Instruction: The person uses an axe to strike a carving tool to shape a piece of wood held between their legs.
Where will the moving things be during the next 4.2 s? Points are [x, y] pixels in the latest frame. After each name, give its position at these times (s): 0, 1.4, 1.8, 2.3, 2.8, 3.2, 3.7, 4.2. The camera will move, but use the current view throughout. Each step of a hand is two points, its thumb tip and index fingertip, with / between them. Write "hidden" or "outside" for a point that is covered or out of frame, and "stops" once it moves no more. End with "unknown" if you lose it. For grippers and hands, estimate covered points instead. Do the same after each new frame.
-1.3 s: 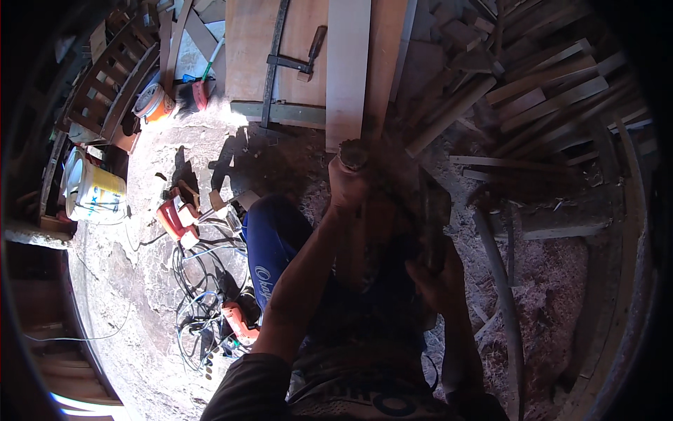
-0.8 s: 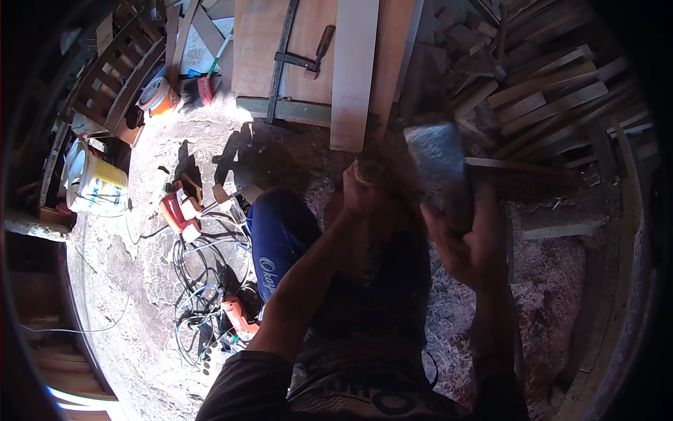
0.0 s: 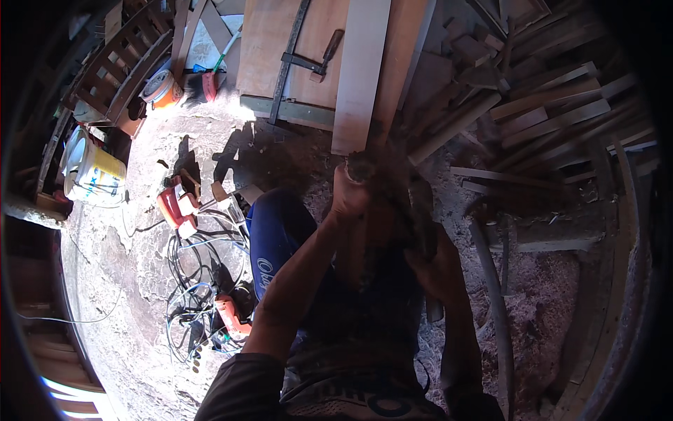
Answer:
axe with wooden handle: [424, 223] [434, 222] [428, 232] [415, 219] [571, 165] [409, 191] [434, 214] [535, 168]
chisel with worn wooden handle: [359, 172] [392, 134] [380, 158] [372, 165] [375, 169] [370, 189] [378, 163] [372, 176]
left hand: [385, 169]/[385, 167] [411, 151]/[400, 128] [401, 164]/[401, 154] [393, 173]/[392, 164] [392, 175]/[393, 166] [390, 190]/[391, 173] [399, 170]/[400, 159] [390, 183]/[392, 174]
right hand: [410, 254]/[426, 217] [415, 253]/[428, 222] [406, 266]/[419, 237] [406, 250]/[419, 216] [526, 148]/[558, 106] [416, 226]/[425, 192] [420, 242]/[435, 209] [471, 193]/[495, 147]

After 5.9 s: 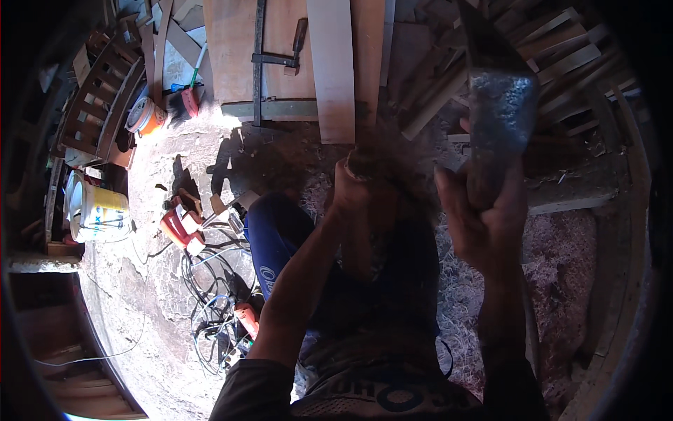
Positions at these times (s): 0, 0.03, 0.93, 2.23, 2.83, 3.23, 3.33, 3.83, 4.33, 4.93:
axe with wooden handle: [492, 147] [481, 150] [436, 234] [416, 216] [392, 191] [390, 186] [394, 196] [423, 239] [417, 239] [412, 189]
chisel with worn wooden handle: [361, 166] [362, 169] [346, 149] [360, 185] [360, 179] [359, 187] [359, 179] [355, 179] [343, 140] [352, 159]
left hand: [387, 174]/[384, 158] [386, 176]/[385, 160] [375, 147]/[367, 142] [383, 183]/[379, 172] [372, 179]/[377, 170] [380, 189]/[380, 181] [383, 185]/[382, 177] [366, 152]/[362, 160] [371, 130]/[364, 137] [379, 158]/[372, 148]
right hand: [425, 199]/[440, 146] [421, 198]/[436, 147] [418, 264]/[430, 233] [406, 250]/[418, 209] [412, 228]/[422, 165] [415, 225]/[417, 179] [410, 244]/[413, 201] [411, 273]/[426, 242] [402, 271]/[415, 245] [409, 225]/[420, 180]

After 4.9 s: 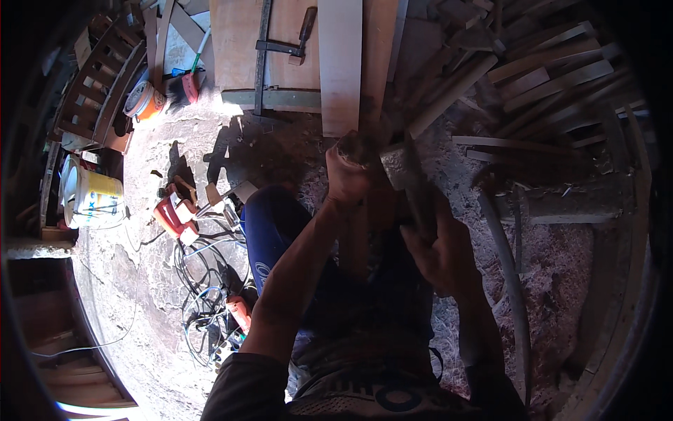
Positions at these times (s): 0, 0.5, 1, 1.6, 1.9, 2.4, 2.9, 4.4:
axe with wooden handle: [416, 192] [396, 134] [390, 70] [399, 60] [383, 62] [430, 185] [434, 218] [391, 118]
chisel with worn wooden handle: [354, 155] [352, 139] [353, 123] [360, 122] [357, 120] [389, 220] [349, 127] [351, 128]
left hand: [383, 155]/[377, 145] [381, 140]/[379, 132] [372, 118]/[373, 112] [378, 121]/[377, 113] [379, 121]/[380, 112] [403, 210]/[411, 195] [377, 120]/[373, 124] [375, 126]/[374, 122]
right hand: [411, 229]/[426, 183] [414, 176]/[415, 120] [415, 121]/[415, 72] [424, 106]/[416, 61] [412, 92]/[413, 65] [420, 218]/[426, 187] [416, 241]/[425, 220] [418, 152]/[415, 107]

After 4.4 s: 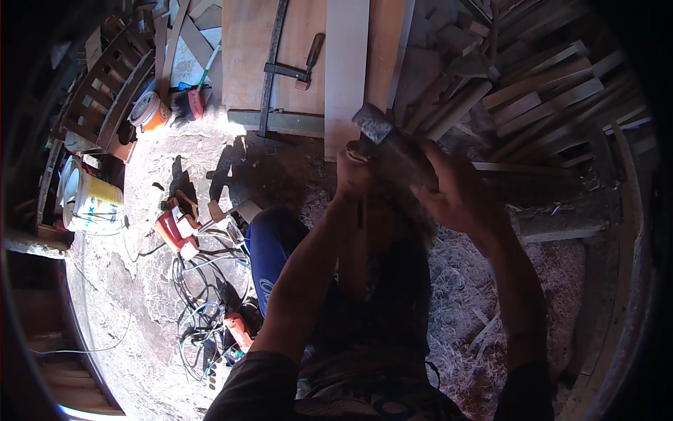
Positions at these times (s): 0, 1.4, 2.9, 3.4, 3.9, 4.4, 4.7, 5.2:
axe with wooden handle: [400, 149] [424, 197] [390, 178] [389, 114] [475, 74] [419, 42] [381, 69] [432, 29]
chisel with worn wooden handle: [360, 156] [372, 218] [360, 186] [366, 149] [365, 145] [352, 138] stops
left hand: [381, 155]/[381, 151] [389, 235]/[393, 225] [391, 176]/[391, 160] [384, 148]/[383, 144] [384, 143]/[384, 137] [377, 137]/[373, 135] [380, 133]/[376, 134] [372, 140]/[371, 142]
right hand: [423, 181]/[421, 140] [416, 228]/[424, 195] [408, 215]/[404, 172] [403, 158]/[402, 126] [444, 11]/outside [435, 90]/[437, 62] [412, 109]/[413, 99] [414, 61]/[425, 47]

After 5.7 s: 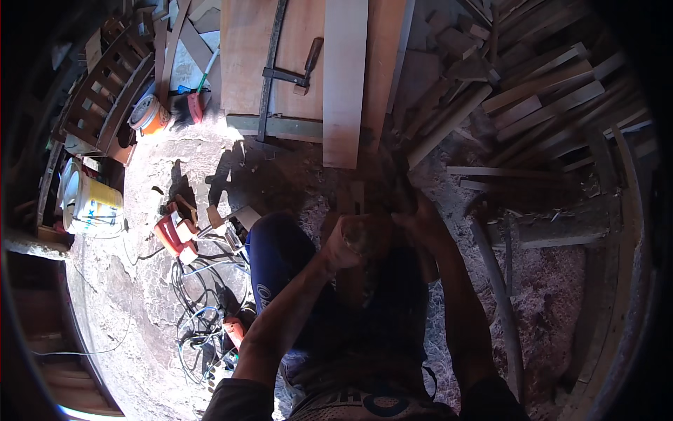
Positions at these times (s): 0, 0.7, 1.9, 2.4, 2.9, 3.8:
axe with wooden handle: [402, 195] [388, 254] [417, 207] [390, 185] [395, 197] [389, 255]
chisel with worn wooden handle: [362, 236] [362, 198] [358, 184] [354, 174] [356, 206] [349, 150]
left hand: [380, 235]/[383, 226] [393, 204]/[386, 194] [377, 184]/[376, 183] [379, 169]/[378, 164] [373, 193]/[370, 184] [378, 145]/[373, 145]
right hand: [396, 215]/[403, 187] [378, 270]/[387, 250] [403, 235]/[421, 196] [407, 217]/[405, 169] [408, 228]/[409, 192] [381, 277]/[387, 264]

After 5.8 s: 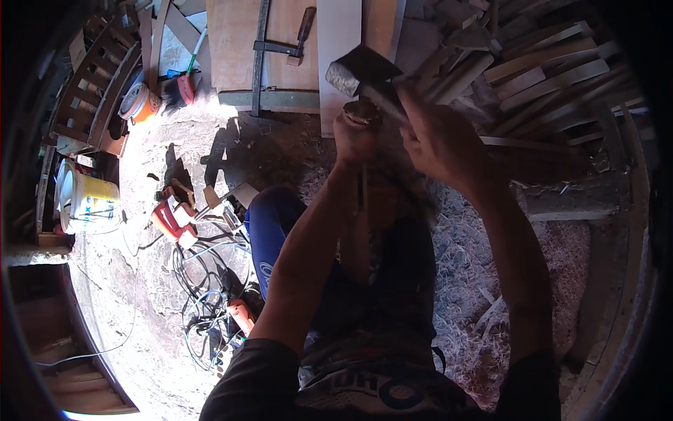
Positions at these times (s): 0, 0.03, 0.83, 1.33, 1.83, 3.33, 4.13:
axe with wooden handle: [384, 93] [380, 110] [418, 93] [425, 123] [388, 167] [398, 109] [443, 10]
chisel with worn wooden handle: [361, 119] [358, 123] [360, 137] [334, 123] [354, 185] [354, 122] [354, 124]
left hand: [379, 116]/[376, 111] [379, 117]/[376, 111] [388, 136]/[387, 130] [365, 120]/[363, 119] [384, 170]/[383, 157] [377, 121]/[377, 117] [373, 121]/[374, 118]
right hand: [410, 126]/[407, 88] [408, 135]/[402, 103] [419, 140]/[424, 88] [424, 167]/[430, 116] [415, 210]/[406, 169] [417, 150]/[417, 102] [413, 69]/[430, 16]

